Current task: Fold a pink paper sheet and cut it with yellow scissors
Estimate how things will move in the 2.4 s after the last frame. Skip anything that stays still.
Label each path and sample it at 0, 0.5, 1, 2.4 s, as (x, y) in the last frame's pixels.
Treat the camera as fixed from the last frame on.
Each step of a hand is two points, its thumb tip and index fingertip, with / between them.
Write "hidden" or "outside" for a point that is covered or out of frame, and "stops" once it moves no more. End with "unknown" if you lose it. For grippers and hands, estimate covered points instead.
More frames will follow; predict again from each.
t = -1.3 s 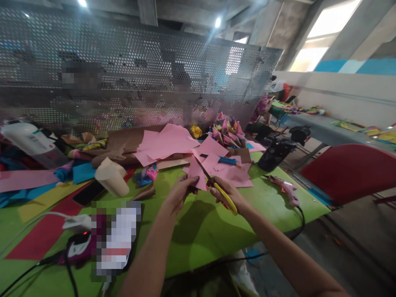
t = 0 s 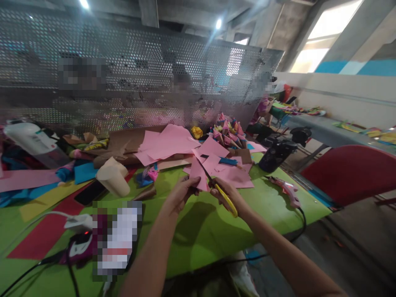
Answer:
yellow-handled scissors: (217, 187) (216, 187) (217, 187) (233, 191)
folded pink paper sheet: (199, 174) (199, 175) (198, 174) (192, 168)
left hand: (202, 179)/(199, 180) (203, 179)/(199, 181) (201, 178)/(198, 181) (194, 173)/(192, 174)
right hand: (207, 191)/(211, 191) (206, 190)/(210, 191) (209, 192)/(209, 191) (239, 195)/(230, 185)

